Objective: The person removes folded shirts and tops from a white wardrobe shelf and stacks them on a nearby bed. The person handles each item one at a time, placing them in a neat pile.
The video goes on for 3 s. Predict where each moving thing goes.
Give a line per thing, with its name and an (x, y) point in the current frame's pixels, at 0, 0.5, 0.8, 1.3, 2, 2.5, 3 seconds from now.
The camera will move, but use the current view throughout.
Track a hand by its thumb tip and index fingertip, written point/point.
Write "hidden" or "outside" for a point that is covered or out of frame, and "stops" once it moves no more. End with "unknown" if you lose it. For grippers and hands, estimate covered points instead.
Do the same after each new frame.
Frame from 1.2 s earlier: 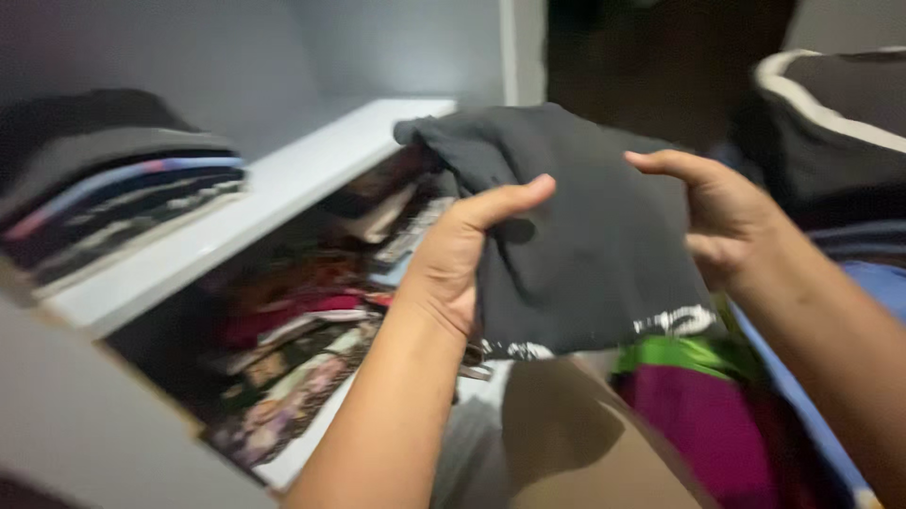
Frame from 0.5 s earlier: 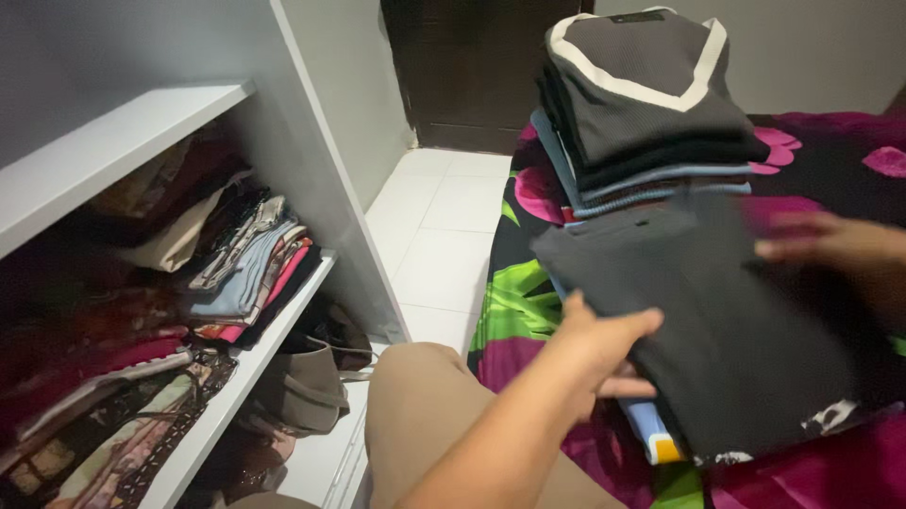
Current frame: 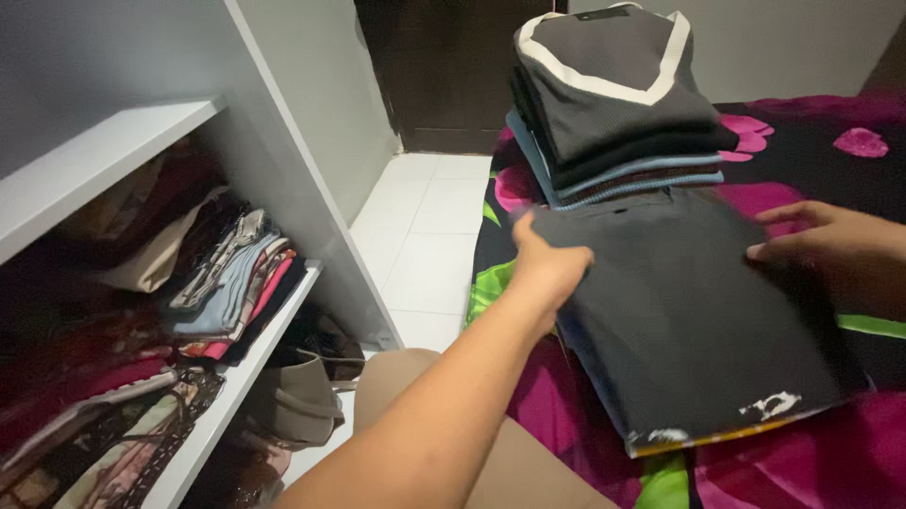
left hand: (590, 259)/(525, 218) (571, 300)/(503, 263) (456, 258)/(400, 245) (59, 278)/(52, 274) outside outside outside
right hand: (751, 261)/(775, 228) (717, 246)/(757, 188) (528, 234)/(545, 184) (95, 285)/(123, 235) outside outside outside

